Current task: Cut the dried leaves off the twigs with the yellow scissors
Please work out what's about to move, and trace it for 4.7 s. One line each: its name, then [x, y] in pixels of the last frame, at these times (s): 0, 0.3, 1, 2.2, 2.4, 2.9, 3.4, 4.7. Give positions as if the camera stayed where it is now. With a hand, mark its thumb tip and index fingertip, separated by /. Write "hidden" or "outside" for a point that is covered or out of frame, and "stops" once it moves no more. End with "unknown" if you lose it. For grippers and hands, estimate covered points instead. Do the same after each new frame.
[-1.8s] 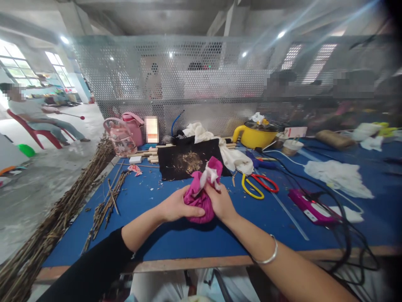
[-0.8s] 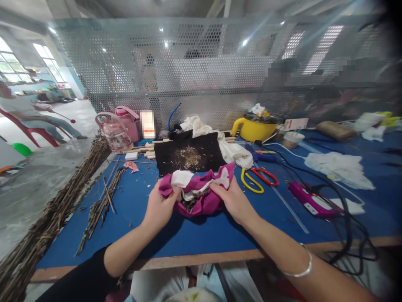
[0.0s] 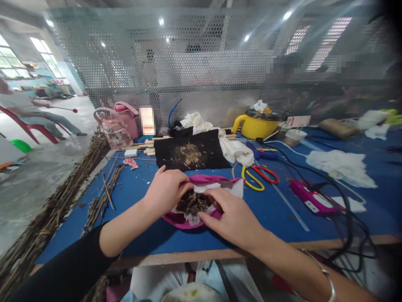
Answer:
magenta cloth bundle with white lining and dried leaves: [196, 202] [198, 212] [198, 214] [200, 212] [198, 212] [199, 217] [195, 220] [205, 216]
left hand: [192, 185]/[189, 188] [180, 170]/[180, 175] [179, 165]/[179, 172] [180, 164]/[181, 166] [177, 161]/[179, 165] [185, 189]/[189, 183] [168, 203]/[170, 201] unknown
right hand: [207, 211]/[203, 198] [201, 193]/[194, 192] [195, 176]/[193, 176] [191, 176]/[191, 172] [197, 176]/[192, 176] [199, 195]/[189, 167] [190, 204]/[180, 183] [180, 189]/[185, 198]

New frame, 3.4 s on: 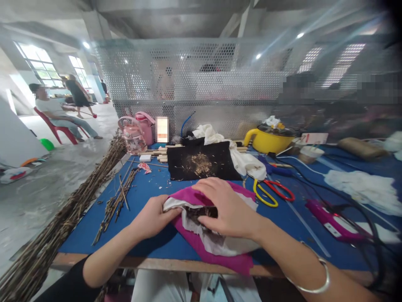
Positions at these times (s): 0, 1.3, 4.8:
magenta cloth bundle with white lining and dried leaves: [207, 226] [218, 223] [210, 214]
right hand: [203, 210]/[194, 189] [193, 195]/[198, 204] [230, 254]/[210, 245]

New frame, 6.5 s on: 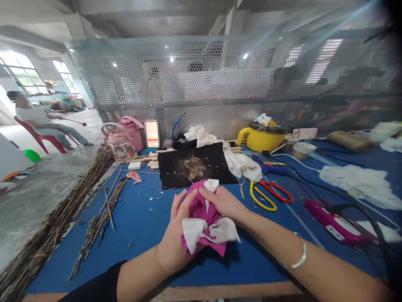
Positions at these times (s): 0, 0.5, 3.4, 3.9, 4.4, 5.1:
magenta cloth bundle with white lining and dried leaves: [204, 221] [199, 220] hidden [192, 221] [201, 209] [200, 211]
left hand: [210, 237]/[208, 219] [207, 229]/[187, 183] unknown
right hand: [197, 190]/[194, 193] [198, 209]/[200, 217] [211, 178]/[200, 178] [221, 205]/[204, 188] [198, 223]/[196, 191] [196, 182]/[190, 183]

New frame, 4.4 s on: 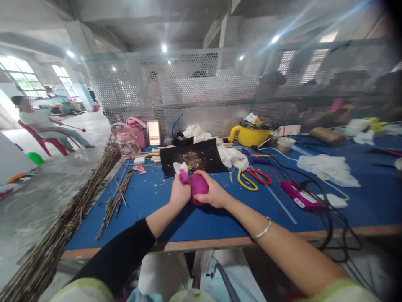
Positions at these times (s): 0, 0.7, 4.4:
right hand: [193, 194]/[192, 173] [193, 169]/[188, 170] [185, 199]/[192, 172]

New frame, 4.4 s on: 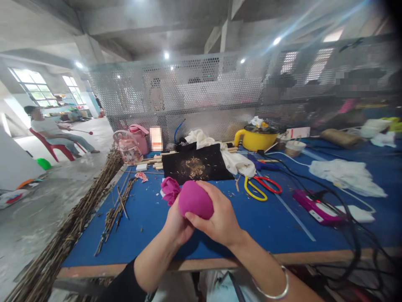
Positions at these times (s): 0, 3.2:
magenta cloth bundle with white lining and dried leaves: [193, 200] [196, 213]
left hand: [187, 190]/[195, 190] [205, 229]/[199, 190]
right hand: [187, 214]/[195, 183] [184, 232]/[188, 236]

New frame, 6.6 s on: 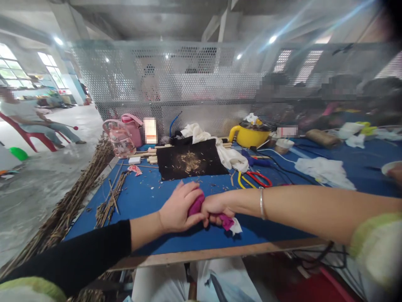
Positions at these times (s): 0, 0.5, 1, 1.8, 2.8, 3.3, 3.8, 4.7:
magenta cloth bundle with white lining and dried leaves: [200, 207] [196, 193] [206, 213] [192, 194] [198, 197] [194, 191] [201, 190] [193, 180]
left hand: [205, 217]/[206, 194] [202, 177]/[202, 183] [201, 225]/[215, 197] [191, 179]/[189, 176] [202, 173]/[200, 173] [200, 166]/[199, 167] [182, 174]/[179, 168] [189, 186]/[184, 170]

